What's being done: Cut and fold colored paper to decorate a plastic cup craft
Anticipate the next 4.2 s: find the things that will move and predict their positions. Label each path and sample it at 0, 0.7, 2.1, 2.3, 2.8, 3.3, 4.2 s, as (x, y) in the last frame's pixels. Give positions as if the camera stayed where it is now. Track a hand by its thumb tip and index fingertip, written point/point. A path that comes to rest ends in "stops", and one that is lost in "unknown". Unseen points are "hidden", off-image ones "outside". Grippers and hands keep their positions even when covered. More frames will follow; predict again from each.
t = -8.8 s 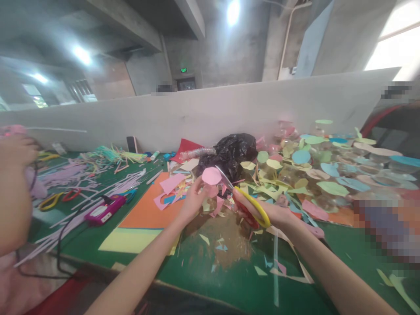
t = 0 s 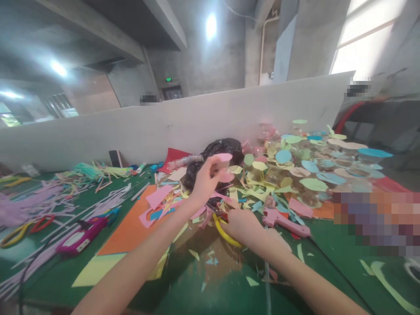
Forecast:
plastic cup with pink paper top: (222, 161) (259, 173) (256, 176) stops
pink paper piece: (158, 196) (158, 196) (161, 181) (187, 183) (220, 192) (219, 195) (219, 198)
left hand: (223, 172)/(221, 161) (257, 180)/(259, 174) (157, 187)/(159, 192) (177, 188)/(179, 192) (211, 203)/(214, 203) (207, 203)/(207, 202) (211, 204)/(209, 211)
right hand: (218, 220)/(228, 224) (219, 224)/(224, 220) (218, 208)/(220, 210) (209, 213)/(210, 203) (216, 199)/(214, 198) (221, 196)/(221, 199) (220, 193)/(221, 197)

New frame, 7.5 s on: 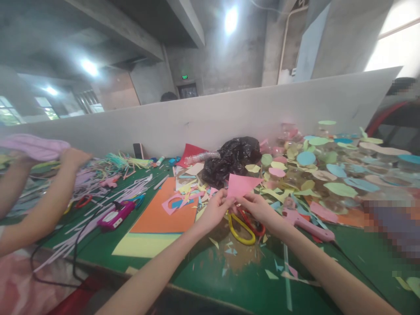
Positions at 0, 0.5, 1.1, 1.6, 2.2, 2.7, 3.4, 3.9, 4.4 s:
pink paper piece: (240, 186) (241, 188) (232, 191) (234, 193) (232, 191) (233, 189) (240, 195) (240, 197) (242, 198)
left hand: (237, 198)/(234, 202) (240, 200)/(237, 203) (226, 189)/(223, 192) (229, 192)/(229, 195) (231, 194)/(230, 196) (229, 192)/(230, 199) (238, 201)/(237, 205) (238, 202)/(234, 212) (241, 202)/(237, 212)
right hand: (235, 195)/(239, 204) (257, 175)/(252, 187) (245, 197)/(232, 189) (247, 199)/(232, 195) (244, 197)/(234, 195) (242, 193)/(237, 196) (241, 190)/(244, 198) (242, 187)/(246, 198) (242, 185)/(249, 200)

